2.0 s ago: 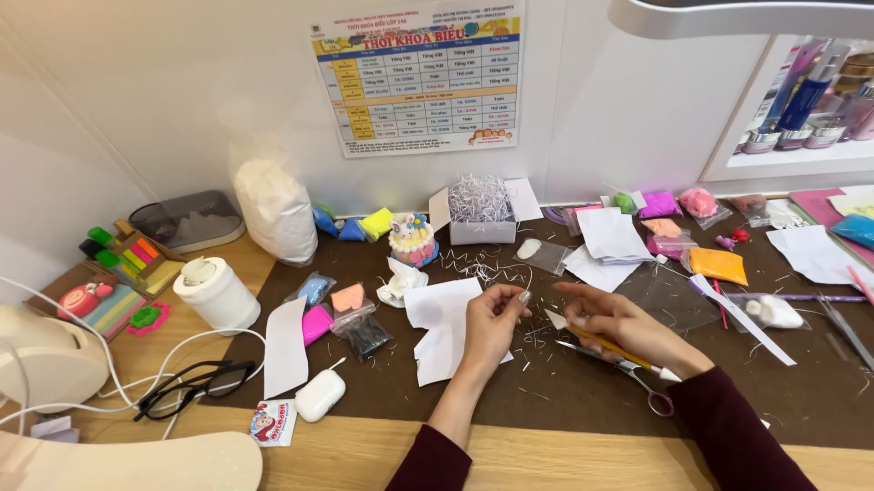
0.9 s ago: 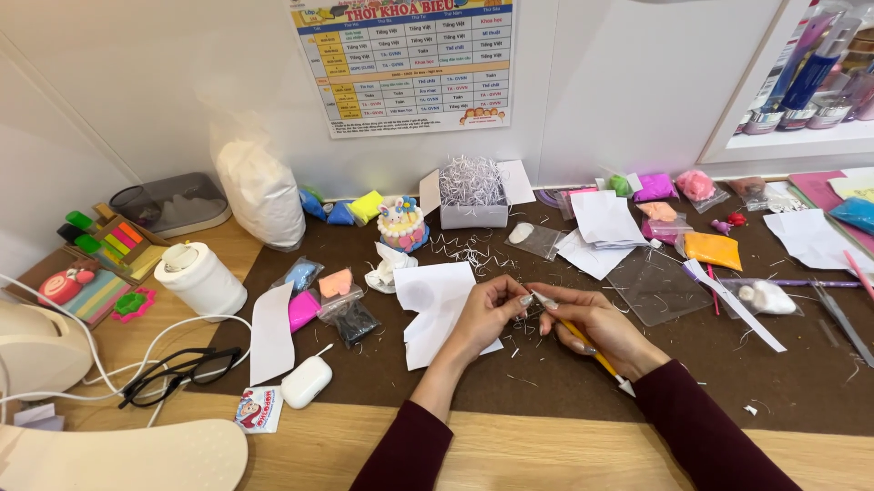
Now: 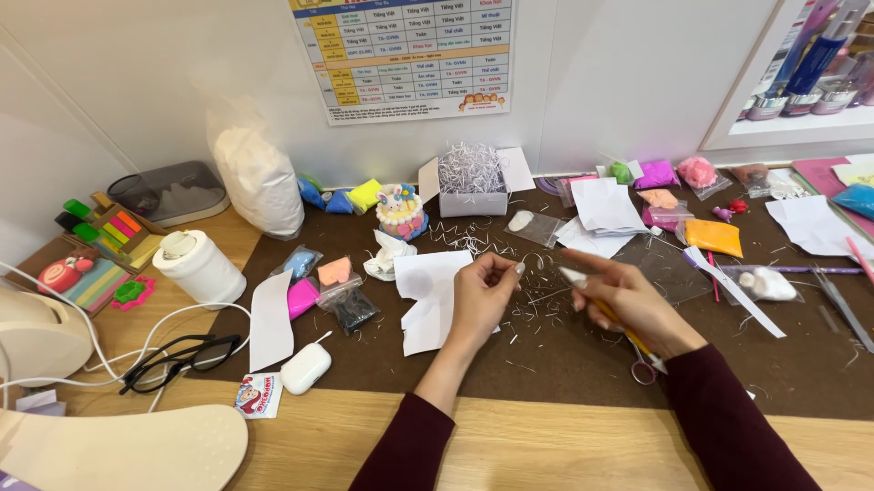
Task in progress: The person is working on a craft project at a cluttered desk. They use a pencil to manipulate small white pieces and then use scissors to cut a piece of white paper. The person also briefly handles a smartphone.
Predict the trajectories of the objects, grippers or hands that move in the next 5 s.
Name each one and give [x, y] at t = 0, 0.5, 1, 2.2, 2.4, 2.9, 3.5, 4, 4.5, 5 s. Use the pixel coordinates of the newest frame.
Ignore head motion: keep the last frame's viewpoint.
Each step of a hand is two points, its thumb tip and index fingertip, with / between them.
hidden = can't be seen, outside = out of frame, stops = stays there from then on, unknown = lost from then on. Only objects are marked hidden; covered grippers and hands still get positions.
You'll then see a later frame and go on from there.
yellow sculpting tool with white tips: [615, 319] [595, 311] [599, 326] [625, 288] [655, 293] [646, 295] [636, 306] [634, 308] [635, 315] [620, 319]
thin white paper strip: [534, 265] [549, 279] [546, 284] [554, 272] [528, 274] [506, 258] hidden hidden hidden hidden
thin white paper strip: hidden hidden hidden hidden hidden hidden hidden hidden [542, 266] [561, 273]
left hand: [520, 267]/[520, 269] [549, 289]/[543, 295] [543, 285]/[552, 279] [538, 289]/[546, 292] [520, 270]/[530, 275] [499, 273]/[506, 252] [472, 229]/[478, 232] [485, 246]/[483, 232] [528, 280]/[529, 283] [551, 293]/[551, 285]
right hand: [582, 285]/[568, 255] [572, 287]/[556, 266] [565, 288]/[545, 270] [606, 269]/[595, 233] [648, 240]/[649, 211] [635, 248]/[630, 218] [617, 258]/[608, 230] [612, 262]/[603, 234] [604, 269]/[593, 245] [588, 276]/[567, 255]

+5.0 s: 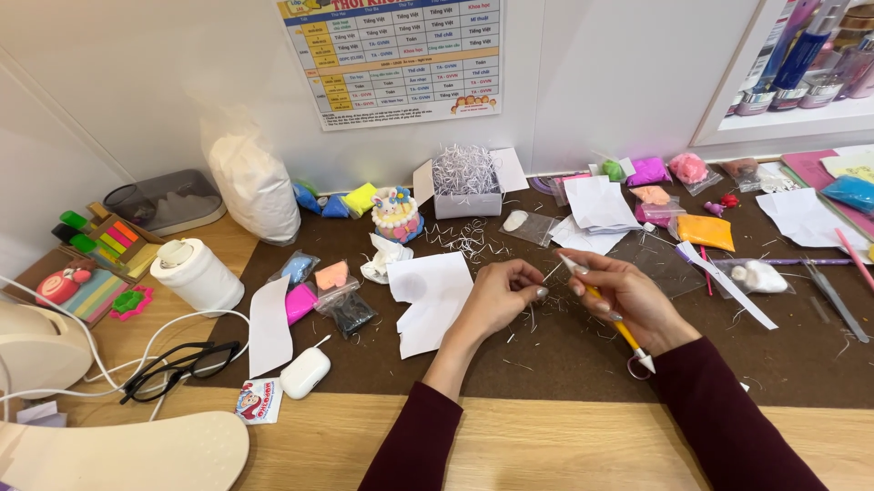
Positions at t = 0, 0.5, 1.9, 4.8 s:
yellow sculpting tool with white tips: [610, 315] [607, 309] [600, 313] [585, 301]
left hand: [542, 291]/[542, 283] [542, 274]/[547, 271] [544, 274]/[549, 272] unknown
right hand: [578, 273]/[557, 253] [582, 271]/[561, 247] [567, 280]/[550, 257] [569, 296]/[557, 272]

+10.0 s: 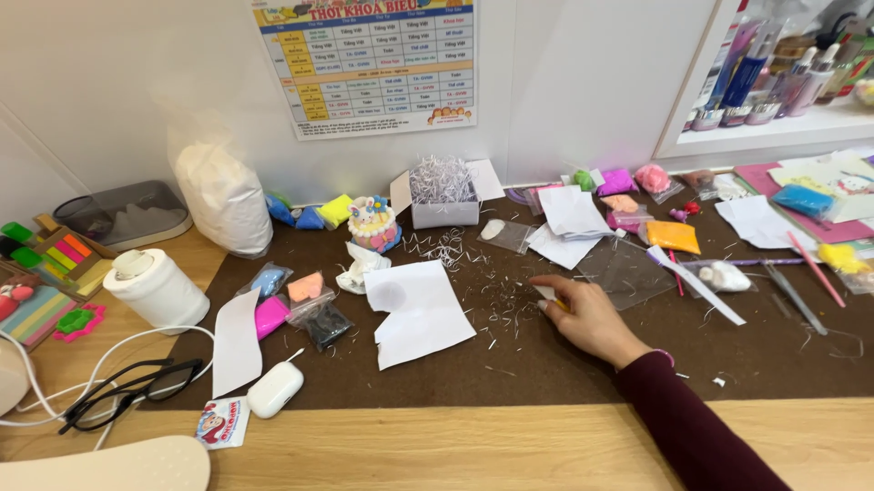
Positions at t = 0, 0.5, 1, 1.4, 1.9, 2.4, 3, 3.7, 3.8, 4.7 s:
yellow sculpting tool with white tips: [563, 306] hidden hidden hidden [569, 318] [581, 325] [654, 291] [635, 307] [625, 308] [560, 307]
thin white paper strip: hidden hidden hidden hidden [508, 288] [527, 303] [542, 296] [439, 257] hidden hidden
right hand: [545, 306]/[533, 281] [546, 297]/[529, 279] [560, 311]/[536, 293] [548, 310]/[525, 290] [562, 308]/[546, 282] [557, 306]/[546, 279] [569, 290]/[555, 272] [571, 287]/[559, 281] [571, 288]/[560, 279] [621, 331]/[681, 342]

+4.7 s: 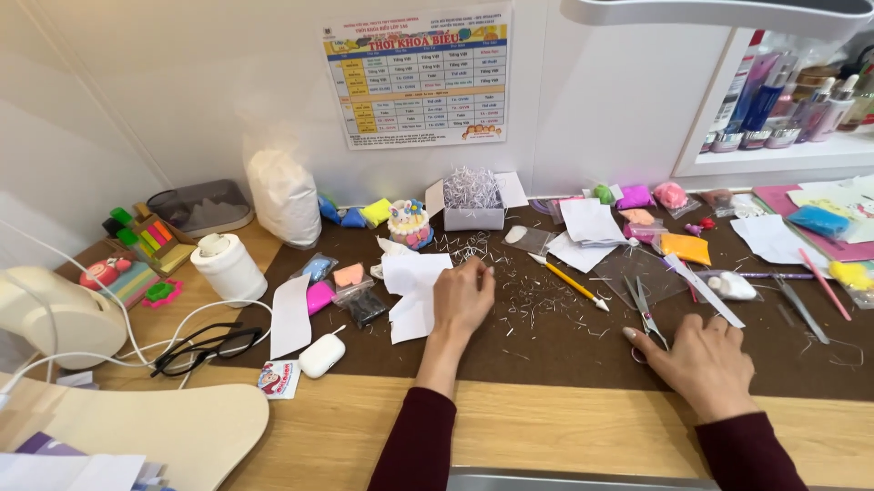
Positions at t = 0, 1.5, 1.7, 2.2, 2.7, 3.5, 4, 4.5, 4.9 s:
yellow sculpting tool with white tips: [569, 281] [569, 281] [569, 281] [569, 281] [569, 281] [565, 256] [563, 289] stops
thin white paper strip: hidden hidden [685, 238] [521, 293] [517, 302] [505, 266] [510, 266] [515, 272] [517, 279]
left hand: [488, 269]/[487, 276] [461, 270]/[456, 269] [465, 271]/[460, 270] [517, 290]/[523, 304] [513, 307]/[515, 309] [502, 265]/[502, 266] [508, 264]/[507, 262] [514, 272]/[515, 270] [513, 279]/[515, 279]
right hand: [630, 326]/[687, 341] [691, 268]/[697, 270] [698, 230]/[701, 244] [537, 297]/[534, 295] [528, 295]/[528, 292] [562, 275]/[555, 250] [536, 277]/[525, 261] [531, 279]/[521, 257] [531, 284]/[519, 266]

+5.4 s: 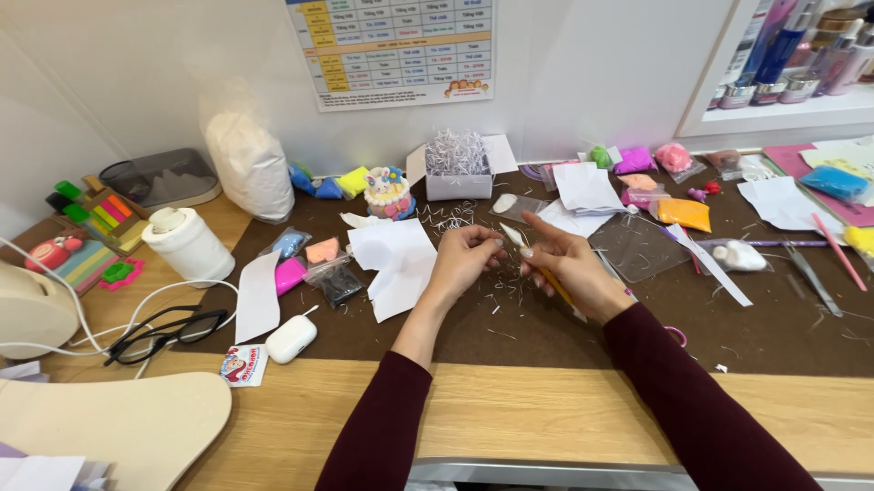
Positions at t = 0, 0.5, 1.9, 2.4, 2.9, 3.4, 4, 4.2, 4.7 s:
yellow sculpting tool with white tips: [546, 274] [540, 274] [701, 208] [668, 176] [541, 222] [559, 230] [520, 269] [524, 267] [548, 245]
thin white paper strip: [508, 254] [510, 252] [471, 232] hidden hidden hidden hidden hidden hidden
thin white paper strip: hidden hidden hidden [640, 192] [517, 247] [527, 217] [517, 207] [505, 217] [512, 226]
left hand: [500, 245]/[504, 242] [501, 249]/[506, 247] [469, 236]/[470, 226] [490, 232]/[491, 235] [514, 232]/[525, 240] [507, 239]/[511, 236] [499, 230]/[499, 223] [498, 237]/[492, 223] [490, 246]/[487, 225]
right hand: [526, 253]/[526, 216] [522, 256]/[511, 233] [668, 225]/[697, 227] [651, 176]/[656, 183] [530, 217]/[531, 222] [541, 207]/[539, 203] [510, 243]/[494, 230] [517, 242]/[498, 225] [545, 231]/[532, 206]

